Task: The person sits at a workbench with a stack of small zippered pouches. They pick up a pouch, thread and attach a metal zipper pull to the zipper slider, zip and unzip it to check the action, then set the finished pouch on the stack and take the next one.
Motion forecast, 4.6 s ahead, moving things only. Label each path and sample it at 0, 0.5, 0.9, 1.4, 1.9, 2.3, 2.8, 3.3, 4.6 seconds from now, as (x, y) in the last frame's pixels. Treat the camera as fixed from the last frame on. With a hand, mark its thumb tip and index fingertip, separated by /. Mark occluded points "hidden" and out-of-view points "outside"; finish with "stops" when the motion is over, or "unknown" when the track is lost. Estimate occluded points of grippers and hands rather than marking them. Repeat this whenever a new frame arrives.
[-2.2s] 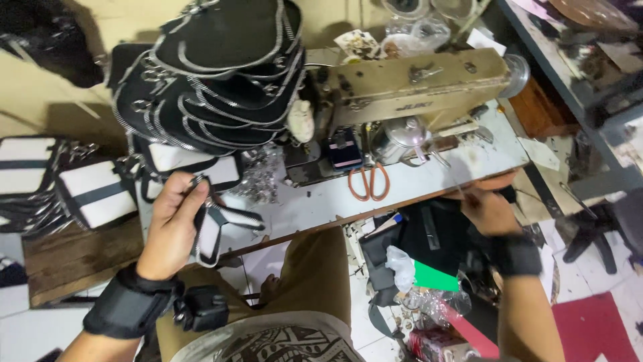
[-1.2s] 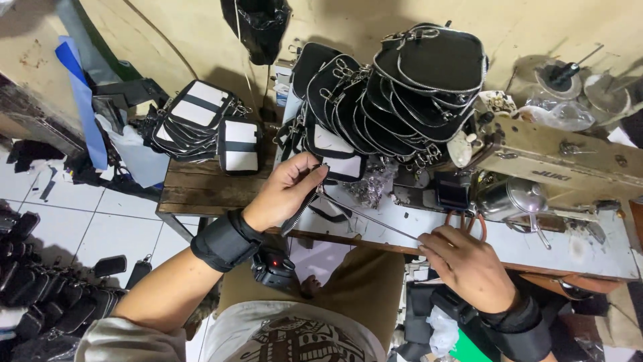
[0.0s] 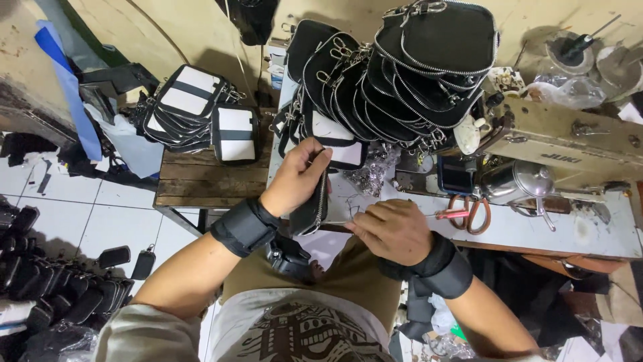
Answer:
small black and white zippered pouch: (312, 204) (310, 195) (326, 193) (320, 201) (316, 206) (319, 204) (315, 199) stops
long screwdriver with red handle: (404, 216) (400, 210) (403, 200) (399, 208) (394, 217) (397, 219) (394, 229) (392, 225) (386, 227)
left hand: (331, 152)/(331, 164) (321, 141)/(326, 149) (329, 190)/(332, 161) (317, 199)/(320, 179) (327, 199)/(322, 182) (332, 214)/(309, 166) (324, 199)/(322, 156) (329, 216)/(321, 152) (326, 225)/(320, 160)
right hand: (349, 224)/(360, 225) (353, 210)/(359, 210) (364, 193)/(364, 197) (358, 209)/(363, 210) (353, 221)/(358, 223) (354, 220)/(357, 221) (346, 235)/(354, 234) (349, 233)/(355, 229) (345, 236)/(351, 230)

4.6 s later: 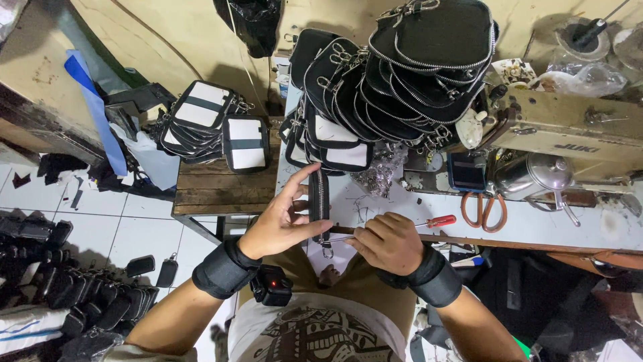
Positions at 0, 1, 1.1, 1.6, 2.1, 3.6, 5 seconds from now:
small black and white zippered pouch: (318, 204) (314, 207) (314, 207) (321, 216) (324, 216) (321, 227) (310, 207)
long screwdriver with red handle: (389, 230) (389, 226) (388, 224) (393, 215) (394, 210) (390, 209) (382, 201)
left hand: (326, 230)/(318, 165) (327, 228)/(322, 171) (325, 227)/(320, 170) (333, 260)/(328, 183) (330, 257)/(320, 178) (323, 219)/(325, 201) (314, 192)/(310, 182)
right hand: (348, 240)/(354, 234) (345, 227)/(354, 225) (345, 224)/(355, 224) (360, 211)/(363, 212) (361, 206)/(363, 205) (353, 209)/(358, 204) (315, 205)/(320, 198)

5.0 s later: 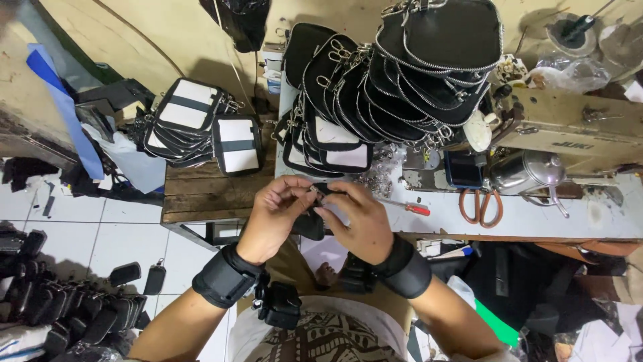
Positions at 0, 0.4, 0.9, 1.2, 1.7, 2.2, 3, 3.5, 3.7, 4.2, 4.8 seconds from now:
small black and white zippered pouch: (313, 209) (315, 211) (319, 212) (319, 211) (320, 205) (321, 208) (327, 207) (326, 213) (317, 214) (312, 220) (306, 215)
left hand: (317, 194)/(313, 183) (315, 191)/(317, 197) (315, 192)/(319, 199) (314, 198)/(316, 204) (320, 201)/(319, 208) (325, 209)/(322, 213) (302, 181)/(317, 207) (320, 195)/(321, 207) (308, 189)/(311, 198) (313, 189)/(313, 201) (310, 184)/(308, 197)
right hand: (319, 207)/(324, 199) (315, 204)/(319, 204) (315, 208)/(316, 205) (317, 210)/(317, 205) (316, 211)/(315, 207) (319, 210)/(319, 211) (323, 210)/(320, 209) (314, 218)/(315, 207) (352, 194)/(349, 190) (342, 191)/(341, 194) (363, 194)/(341, 188)

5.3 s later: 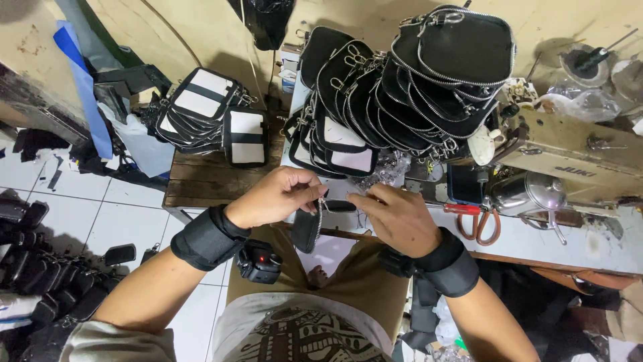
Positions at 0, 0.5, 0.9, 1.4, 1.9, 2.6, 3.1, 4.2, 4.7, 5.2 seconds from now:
small black and white zippered pouch: (313, 217) (316, 204) (330, 209) (335, 211) (324, 201) (321, 193) (320, 195) (326, 215) (314, 192) (318, 194)
long screwdriver with red handle: (407, 204) (401, 218) (405, 210) (409, 220) (398, 227) (387, 226) (391, 222) (382, 219) (384, 240) (391, 240)
left hand: (325, 189)/(322, 200) (309, 157)/(311, 166) (333, 197)/(324, 182) (354, 206)/(342, 194) (338, 181)/(329, 190) (340, 199)/(335, 181) (334, 208)/(332, 178) (346, 224)/(343, 198) (323, 166)/(317, 178) (331, 175)/(320, 181)
right hand: (369, 204)/(350, 201) (322, 238)/(349, 238) (335, 213)/(356, 219) (338, 219)/(357, 224) (316, 250)/(346, 234) (336, 235)/(348, 231) (334, 236)/(347, 217) (337, 231)/(349, 186) (333, 236)/(330, 236) (340, 222)/(337, 225)

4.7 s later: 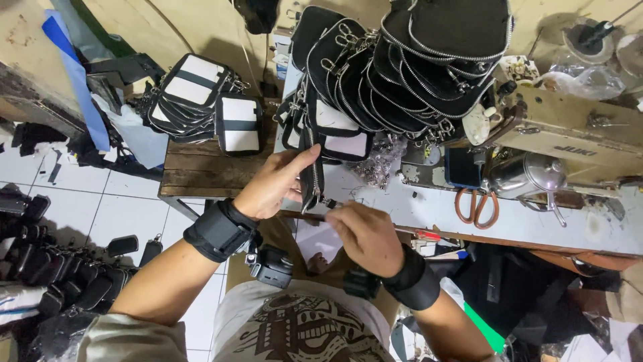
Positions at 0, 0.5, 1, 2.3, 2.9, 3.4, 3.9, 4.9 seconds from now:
small black and white zippered pouch: (310, 176) (315, 178) (321, 174) (318, 162) (315, 170) (316, 174) (314, 175) (256, 125)
long screwdriver with red handle: (382, 222) (388, 222) (405, 223) (400, 213) (398, 222) (402, 229) (390, 240) (373, 243)
left hand: (319, 148)/(314, 163) (327, 158)/(317, 165) (340, 165)/(326, 170) (333, 142)/(322, 152) (322, 150)/(320, 164) (327, 163)/(320, 173) (322, 157)/(318, 165) (239, 87)/(272, 111)
right hand: (331, 220)/(327, 220) (338, 206)/(334, 209) (322, 211)/(341, 220) (338, 194)/(333, 197) (328, 206)/(330, 207) (324, 215)/(329, 210) (320, 216)/(325, 217) (311, 247)/(321, 251)

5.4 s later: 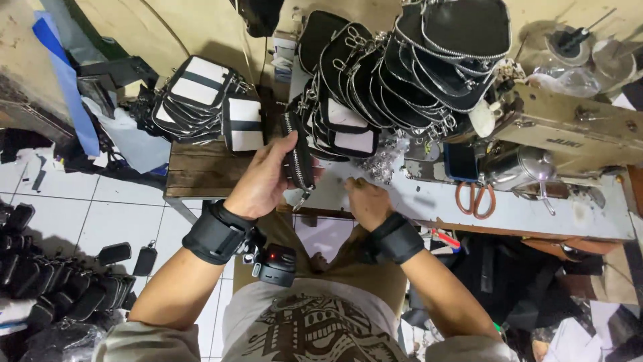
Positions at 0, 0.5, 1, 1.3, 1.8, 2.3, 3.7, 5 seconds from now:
small black and white zippered pouch: (297, 153) (306, 165) (322, 172) (331, 186) (338, 193) (340, 191) (319, 166) (330, 200)
long screwdriver with red handle: (407, 215) (406, 196) (415, 197) stops
left hand: (296, 133)/(305, 148) (307, 159)/(304, 158) (332, 183)/(325, 157) (338, 184)/(338, 170) (348, 205)/(341, 172) (346, 211)/(339, 170) (320, 160)/(328, 153) (322, 227)/(334, 183)
right hand: (344, 187)/(353, 197) (366, 193)/(359, 186) (370, 181)/(365, 177) (348, 195)/(357, 153) (344, 198)/(350, 153) (344, 196)/(351, 150) (325, 211)/(342, 204) (345, 186)/(346, 183)

